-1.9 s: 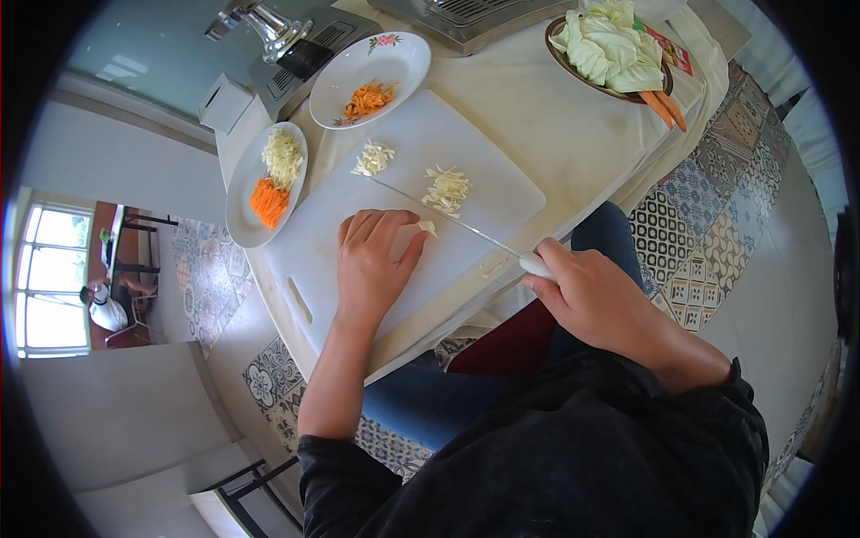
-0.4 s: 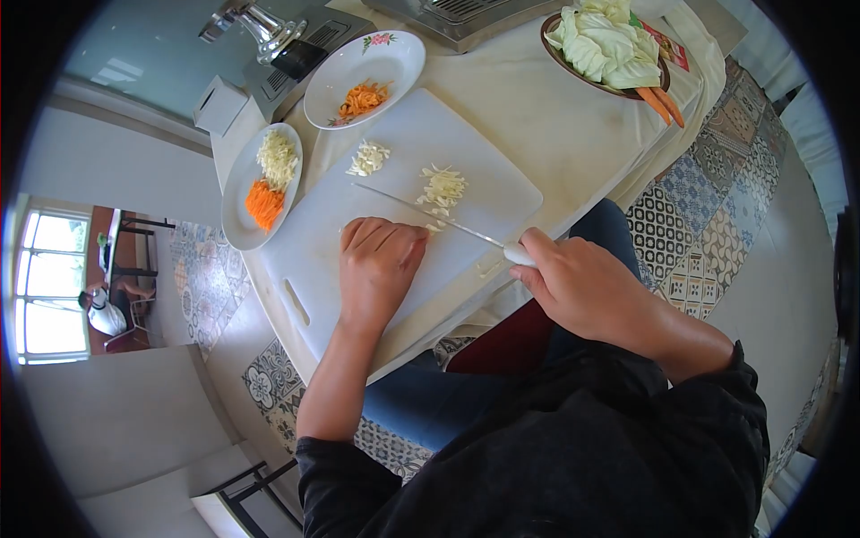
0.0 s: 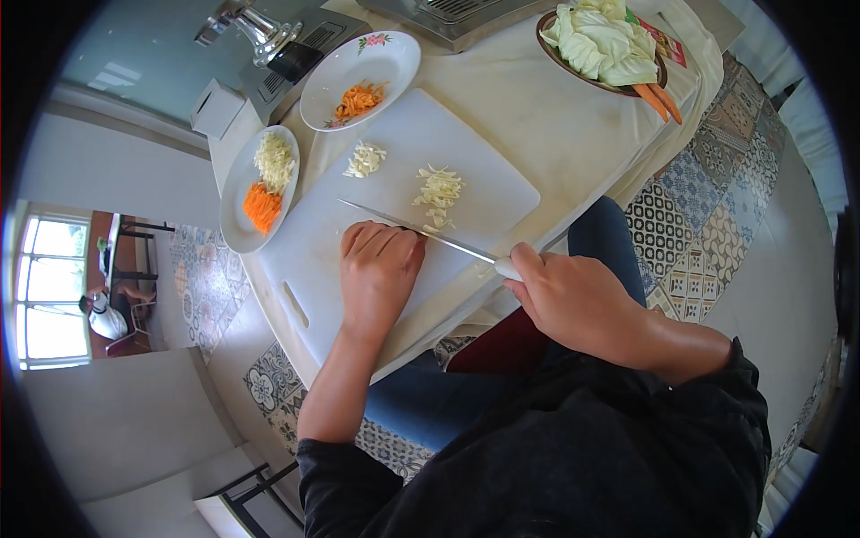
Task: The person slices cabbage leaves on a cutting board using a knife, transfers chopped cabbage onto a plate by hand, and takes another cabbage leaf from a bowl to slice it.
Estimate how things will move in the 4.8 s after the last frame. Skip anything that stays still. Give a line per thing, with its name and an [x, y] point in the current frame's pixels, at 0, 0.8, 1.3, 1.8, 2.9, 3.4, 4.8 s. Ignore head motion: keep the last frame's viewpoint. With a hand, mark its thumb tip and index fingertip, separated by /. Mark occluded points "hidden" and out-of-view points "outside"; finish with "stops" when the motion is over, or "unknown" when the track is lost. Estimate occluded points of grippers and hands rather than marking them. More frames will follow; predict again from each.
white-handled kitchen knife: [446, 241] [453, 240] [482, 253] [446, 237] [483, 256] stops
right hand: [513, 287]/[533, 273] [519, 281]/[537, 273] [556, 294]/[568, 289] [519, 277]/[530, 261] [556, 303]/[577, 289] [559, 303]/[574, 294] [552, 305]/[569, 296]

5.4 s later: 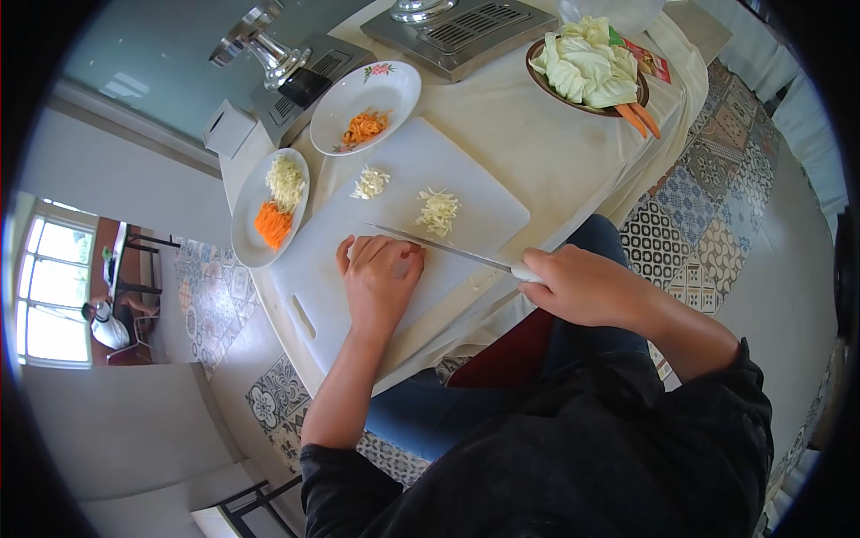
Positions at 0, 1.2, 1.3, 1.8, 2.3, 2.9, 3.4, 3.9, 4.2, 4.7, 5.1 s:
white-handled kitchen knife: [465, 254] [486, 252] [493, 235] [529, 221] [527, 225] [497, 216] [477, 198] stops
handful of shredded cabbage: [437, 210] [437, 210] [437, 210] [439, 213] [427, 229] [356, 211] [274, 169] stops
left hand: [414, 253]/[407, 256] [387, 250]/[381, 210] [377, 245]/[371, 201] [420, 253]/[457, 211] [423, 245]/[441, 231] [364, 216]/[368, 203] [272, 166]/[272, 157] [266, 170]/[265, 150] [259, 168]/[261, 149] [397, 233]/[401, 212] [424, 256]/[431, 238]
right hand: [529, 288]/[540, 278] [558, 287]/[564, 268] [567, 286]/[577, 268] [588, 286]/[603, 275] [586, 288]/[600, 278] [557, 276]/[563, 262] [537, 255]/[542, 246] stops

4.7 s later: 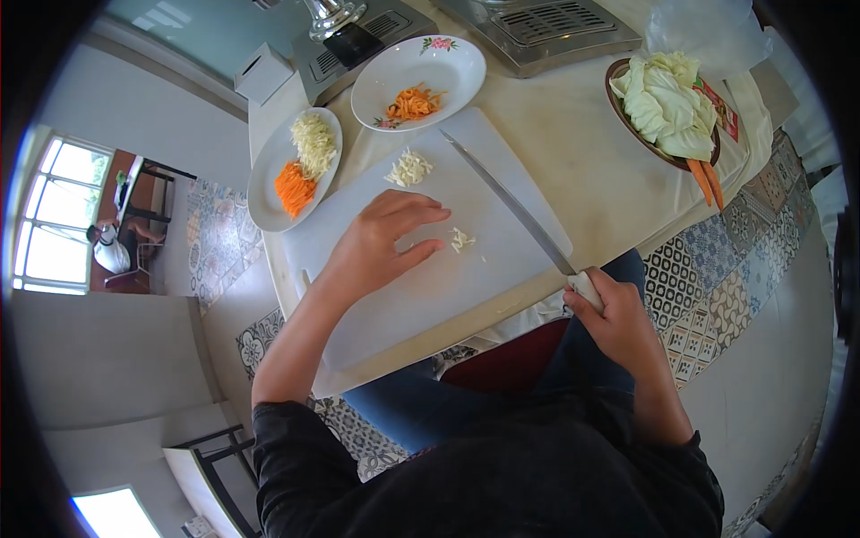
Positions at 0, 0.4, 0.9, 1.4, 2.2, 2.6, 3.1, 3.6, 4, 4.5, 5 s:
white-handled kitchen knife: [528, 221] [526, 220] [524, 219] [529, 225] [571, 240] [586, 248] [574, 263] [570, 269] [571, 270] [602, 247] [521, 278]
small pinch of cabbage shreds: [461, 241] [463, 250] [295, 134] [297, 129] hidden hidden hidden hidden hidden hidden hidden
pale green cabbage leaf: hidden hidden hidden hidden [641, 96] [641, 96] [647, 99] [644, 92] [627, 39] [476, 104] [427, 247]
left hand: [431, 237]/[441, 216] [453, 265]/[465, 249] [297, 131]/[297, 125] [298, 128]/[297, 118] [458, 60]/[440, 61] [563, 84]/[567, 62] [649, 124]/[647, 82] [648, 130]/[630, 95] [633, 71]/[627, 40] [449, 165]/[463, 81] [400, 295]/[373, 235]
right hand: [567, 294]/[575, 283] [567, 297]/[574, 284] [568, 298]/[575, 288] [567, 299]/[580, 291] [596, 312]/[599, 307] [605, 318]/[604, 311] [598, 328]/[600, 320] [594, 334]/[596, 322] [594, 337]/[598, 328] [616, 324]/[614, 325] [575, 353]/[578, 344]

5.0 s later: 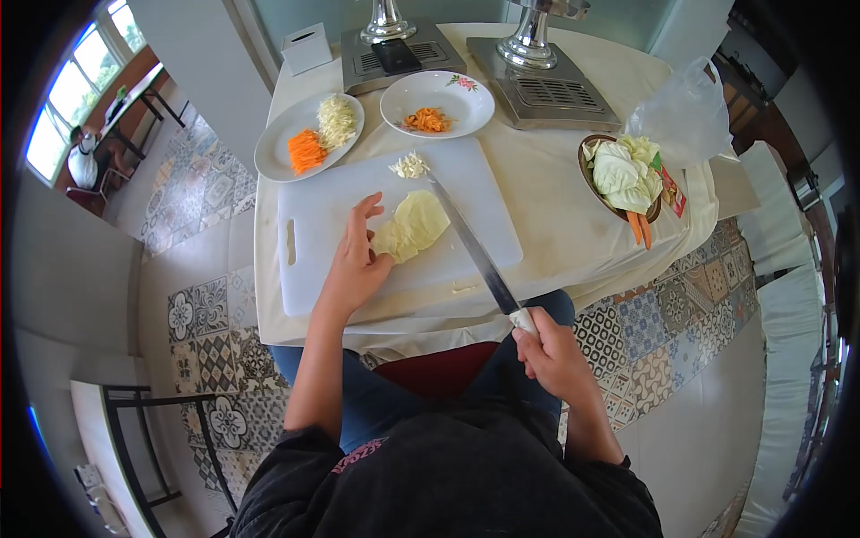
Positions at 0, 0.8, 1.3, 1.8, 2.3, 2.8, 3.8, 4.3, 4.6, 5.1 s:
white-handled kitchen knife: [482, 262] [446, 259] [443, 258] [444, 259] [440, 259] [446, 259] [407, 247] [449, 288] [451, 292] [497, 269]
small crinkled cabbage leaf piece: hidden hidden hidden hidden hidden hidden [383, 245] [372, 243] [352, 248] [320, 212]
left hand: [380, 254]/[377, 197] [372, 236]/[371, 229] [369, 234]/[368, 230] [397, 250]/[378, 227] [398, 256]/[383, 234] [393, 257]/[376, 230] [397, 260]/[376, 229] [378, 254]/[359, 225] [349, 248]/[330, 214] [317, 207]/[306, 182]
right hand: [516, 330]/[518, 327] [479, 316]/[493, 320] [479, 316]/[494, 318] [478, 318]/[491, 318] [483, 320]/[492, 310] [482, 319]/[488, 305] [458, 312]/[436, 258] [512, 371]/[492, 314] [501, 362]/[488, 308] [531, 350]/[531, 299]

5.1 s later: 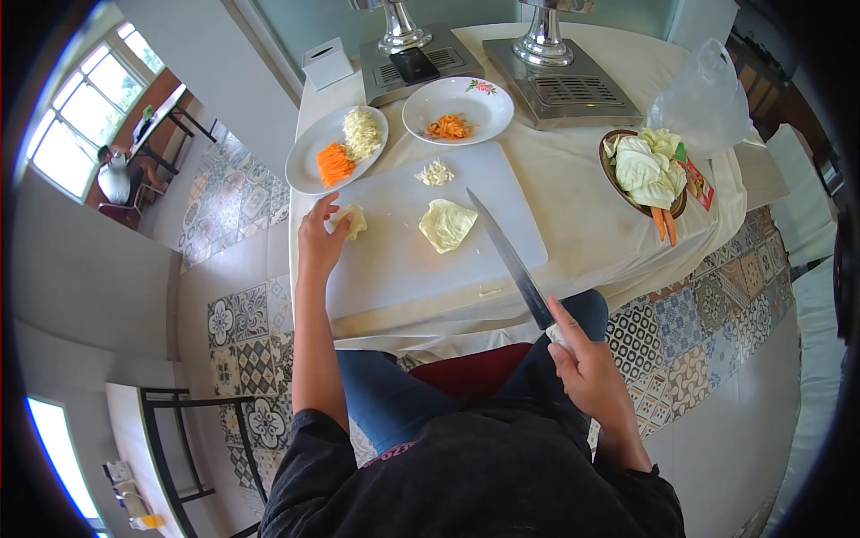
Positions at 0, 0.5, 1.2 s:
white-handled kitchen knife: [519, 272] [537, 267] [498, 265]
left hand: [347, 217]/[335, 194] [436, 235]/[421, 221] [428, 247]/[419, 230]
right hand: [553, 351]/[553, 300] [563, 337]/[569, 291] [529, 334]/[525, 281]

